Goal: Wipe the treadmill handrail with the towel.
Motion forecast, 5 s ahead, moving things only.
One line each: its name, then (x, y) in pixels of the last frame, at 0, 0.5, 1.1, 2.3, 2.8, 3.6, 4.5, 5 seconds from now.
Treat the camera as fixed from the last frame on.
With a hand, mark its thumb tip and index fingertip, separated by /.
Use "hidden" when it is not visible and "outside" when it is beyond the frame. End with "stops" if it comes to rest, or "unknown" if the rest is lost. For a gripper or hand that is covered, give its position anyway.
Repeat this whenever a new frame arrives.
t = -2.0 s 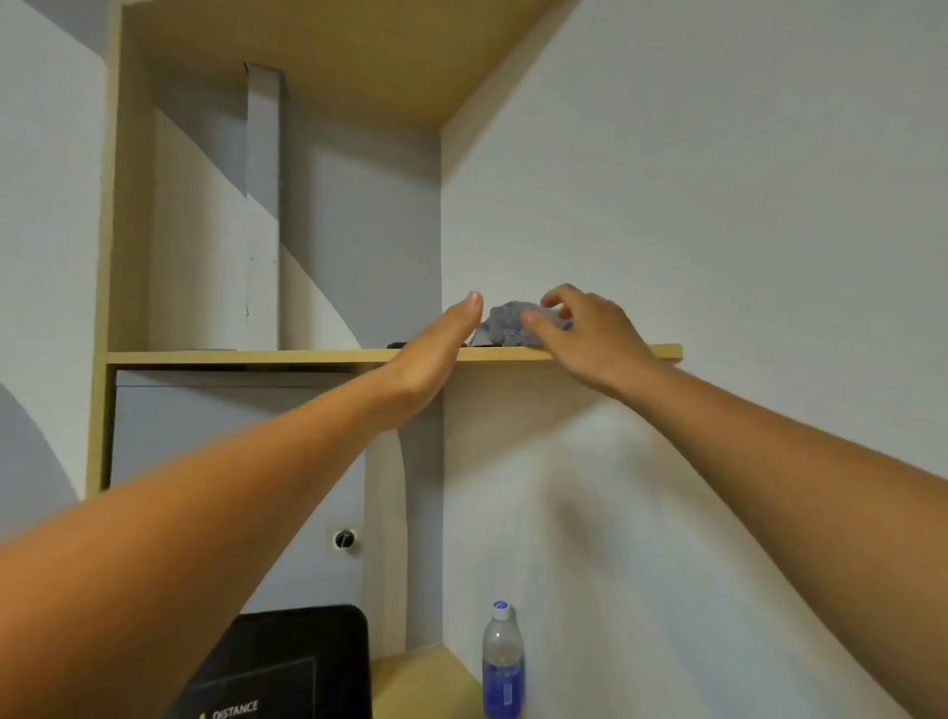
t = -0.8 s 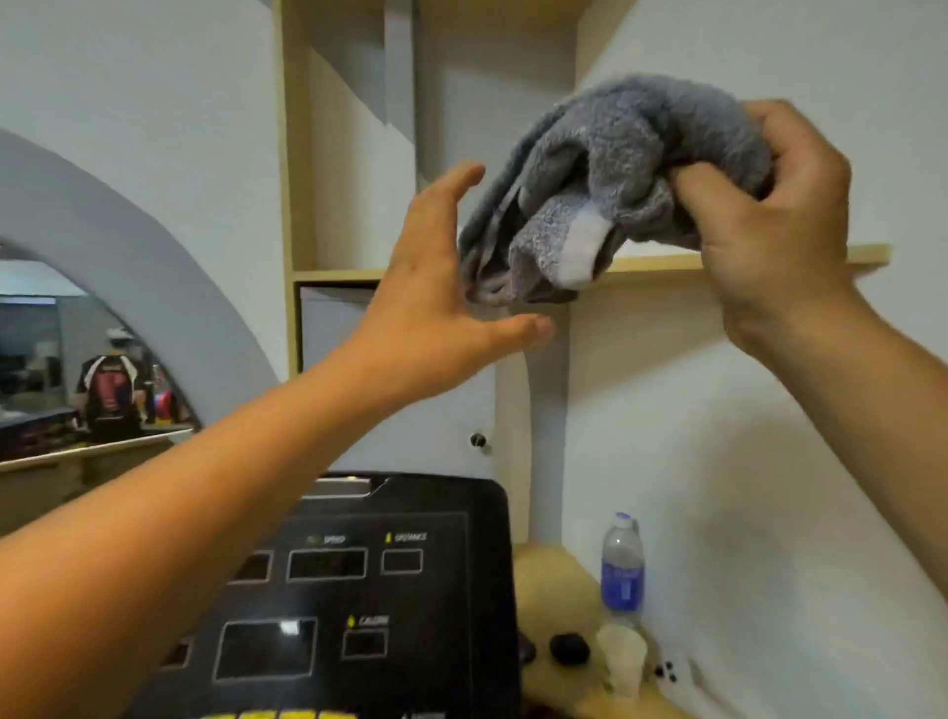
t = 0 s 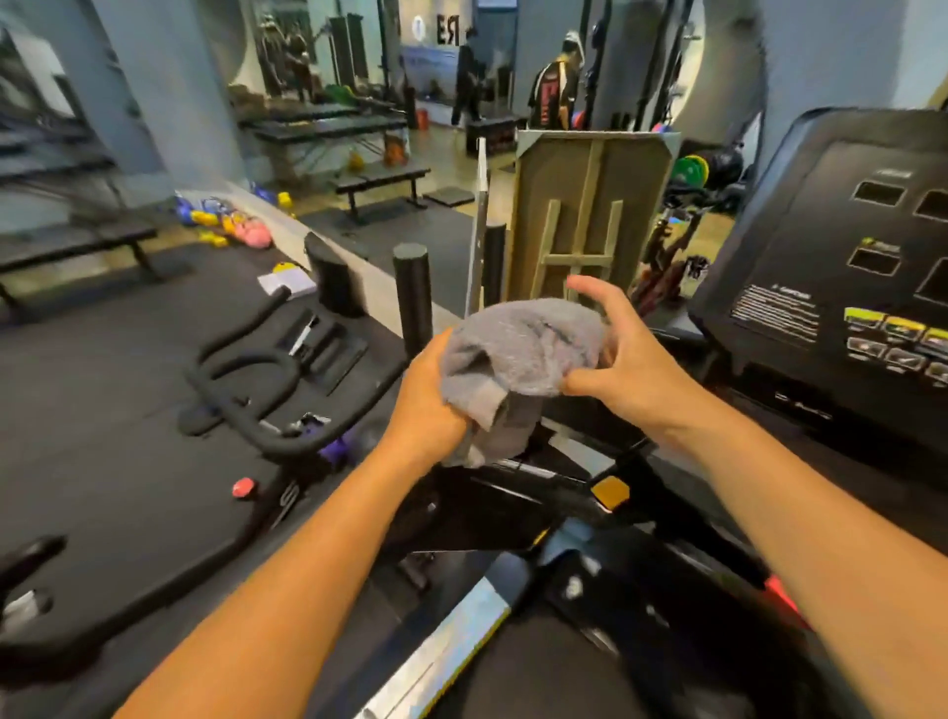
gray towel: (518, 368) (402, 419) (175, 649) outside (64, 707) outside (89, 697) outside
left hand: (503, 364)/(496, 339) (360, 422)/(371, 405) (148, 663)/(149, 653) outside outside/(3, 668) outside outside/(41, 659) outside
right hand: (551, 390)/(556, 293) (428, 343)/(424, 335) (191, 580)/(201, 593) outside outside/(17, 671) outside outside/(5, 706) outside

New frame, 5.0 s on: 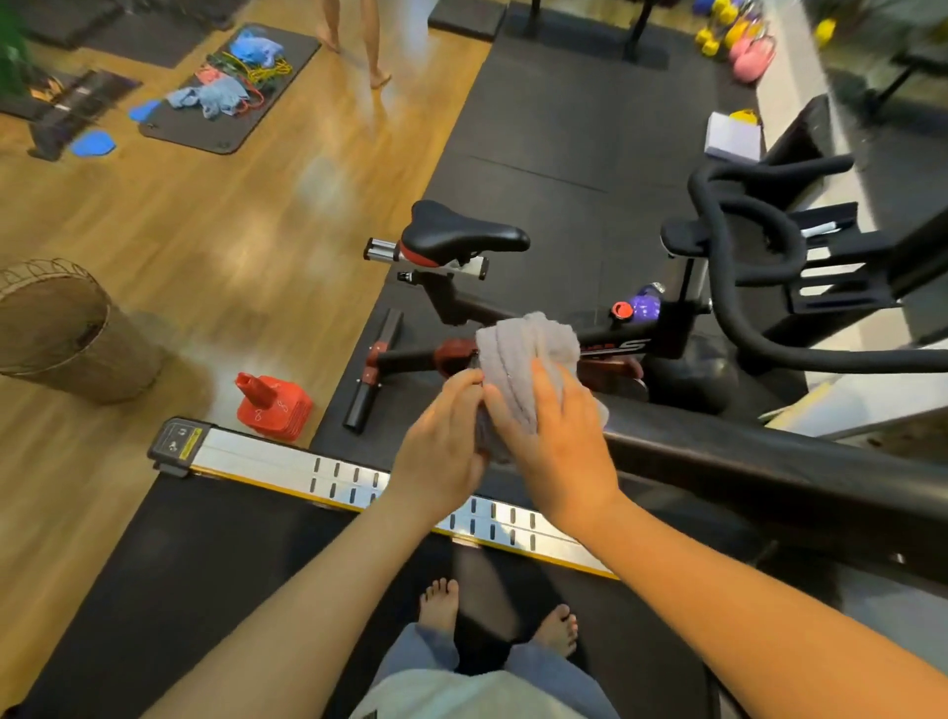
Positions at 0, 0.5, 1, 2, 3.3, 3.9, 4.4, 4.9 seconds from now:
gray towel: (529, 374) (495, 409) (635, 383) (726, 414) (727, 449) (509, 393) (478, 410) (466, 400)
left hand: (485, 437)/(488, 391) (472, 408)/(488, 321) (677, 485)/(696, 395) (728, 532)/(753, 429) (727, 492)/(720, 391) unknown
right hand: (501, 440)/(502, 368) (456, 389)/(471, 347) (687, 490)/(684, 433) (725, 473)/(741, 439) (734, 498)/(721, 385) (507, 402)/(496, 381) (502, 438)/(491, 369) (498, 415)/(495, 367)

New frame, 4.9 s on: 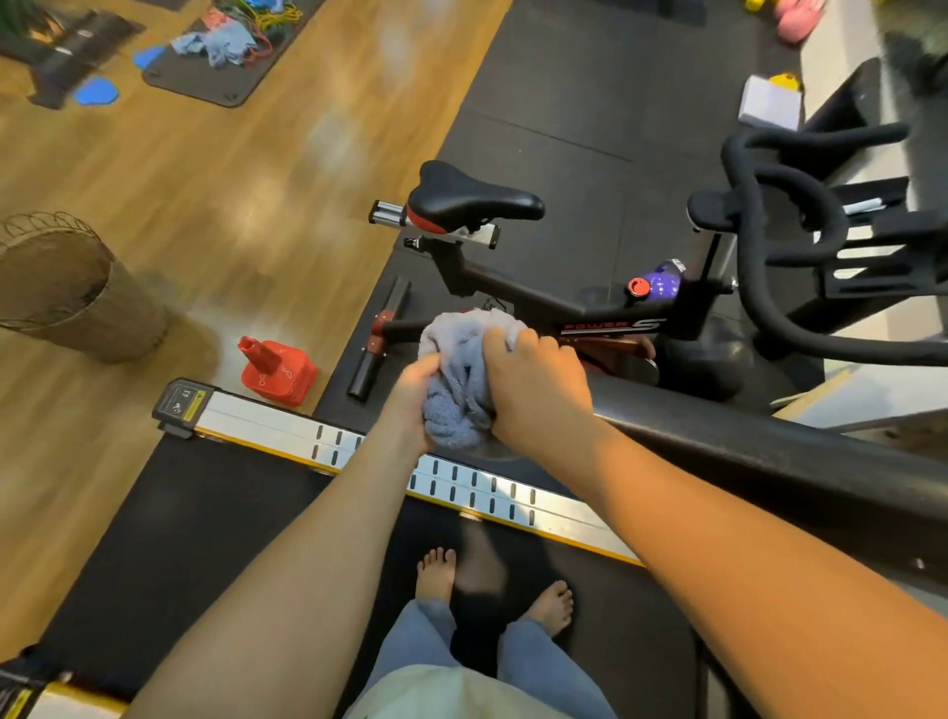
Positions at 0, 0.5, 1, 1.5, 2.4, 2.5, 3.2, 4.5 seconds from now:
gray towel: (465, 377) (598, 398) (641, 418) (724, 432) (795, 473) (831, 480) (634, 430) (878, 498)
left hand: (447, 354)/(466, 358) (586, 384)/(586, 360) (656, 447)/(648, 395) (722, 472)/(741, 414) (777, 518)/(794, 447) (788, 529)/(822, 448) (616, 471)/(627, 430) (842, 516)/(851, 461)
right hand: (498, 394)/(497, 343) (635, 452)/(635, 402) (653, 449)/(655, 396) (732, 472)/(760, 410) (853, 517)/(869, 472) (893, 529)/(914, 476) (671, 509)/(682, 448) (911, 507)/(935, 450)

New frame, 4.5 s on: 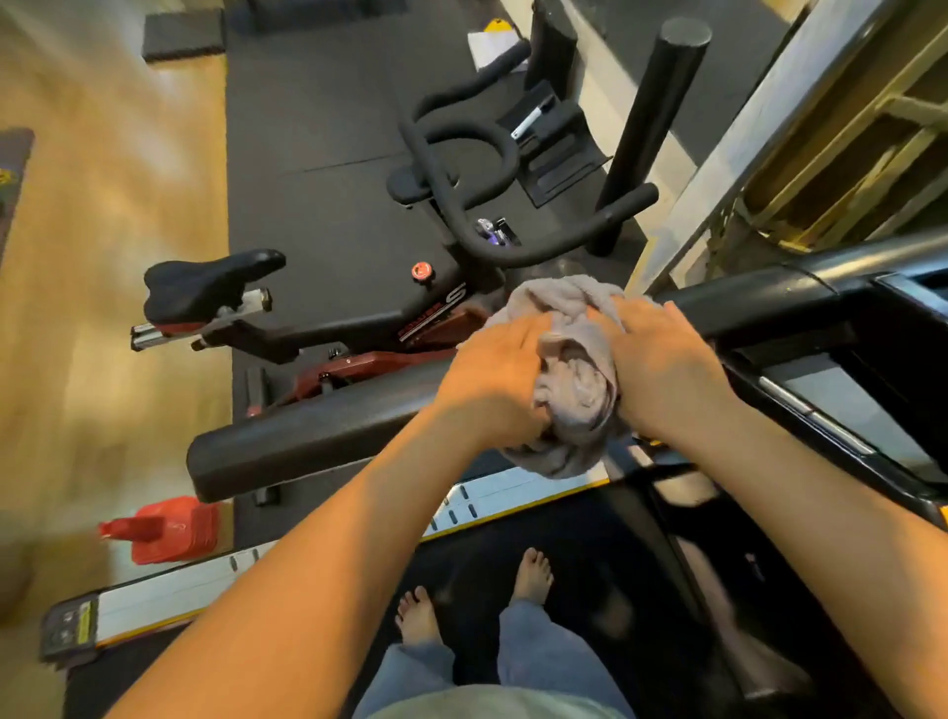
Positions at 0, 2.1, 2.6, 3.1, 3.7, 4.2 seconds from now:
gray towel: (570, 371) hidden (195, 422) (463, 385) (457, 378) (519, 357)

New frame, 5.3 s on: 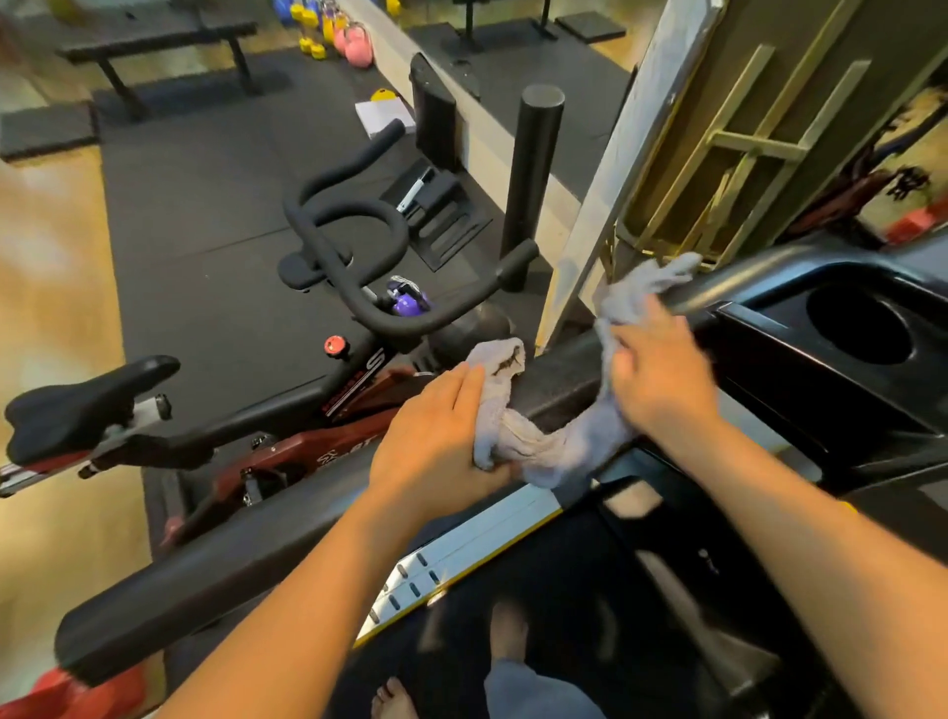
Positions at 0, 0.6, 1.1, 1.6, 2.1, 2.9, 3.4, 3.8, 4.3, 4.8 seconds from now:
gray towel: (570, 422) (598, 400) (585, 382) (525, 418) (545, 402) (229, 571) (182, 623) (227, 583) (52, 661) (310, 560)
left hand: (519, 465)/(482, 368) (521, 457)/(490, 381) (520, 454)/(488, 396) (514, 430)/(476, 400) (479, 441)/(455, 428) (112, 565)/(150, 534) (144, 536)/(173, 533) (175, 634)/(166, 547) (88, 671)/(103, 661) (241, 595)/(226, 515)
right hand: (628, 351)/(619, 334) (689, 327)/(682, 332) (645, 294)/(642, 313) (473, 365)/(479, 372) (553, 333)/(562, 346) (168, 538)/(181, 523) (165, 589)/(173, 559) (293, 588)/(254, 491) (101, 683)/(6, 630) (388, 536)/(363, 451)

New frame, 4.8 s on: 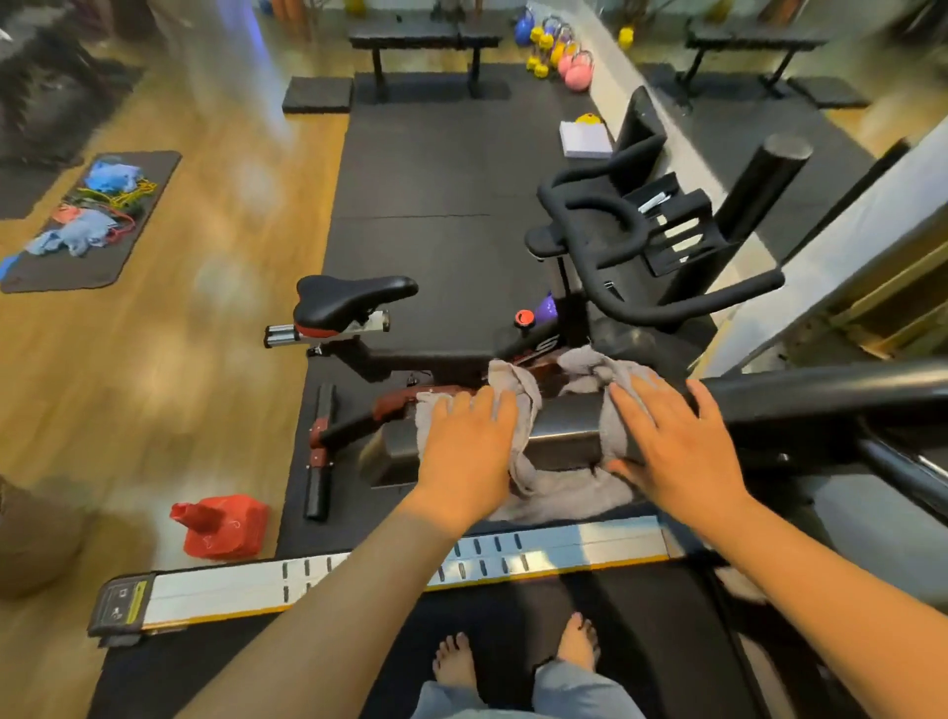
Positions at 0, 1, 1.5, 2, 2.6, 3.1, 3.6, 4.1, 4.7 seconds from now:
gray towel: (555, 460) (773, 446) (782, 459) (780, 451) (484, 468) (537, 475) (499, 479) (508, 469) (503, 443)
left hand: (498, 464)/(505, 399) (750, 444)/(741, 374) (764, 440)/(771, 365) (724, 438)/(711, 383) (479, 478)/(480, 412) (537, 465)/(520, 394) (490, 461)/(475, 390) (389, 405)/(391, 411) (514, 448)/(480, 388)
right hand: (619, 469)/(625, 389) (788, 480)/(785, 487) (803, 448)/(775, 452) (825, 409)/(791, 419) (520, 486)/(502, 483) (575, 477)/(571, 462) (585, 463)/(574, 464) (558, 467)/(572, 421) (507, 469)/(500, 407)

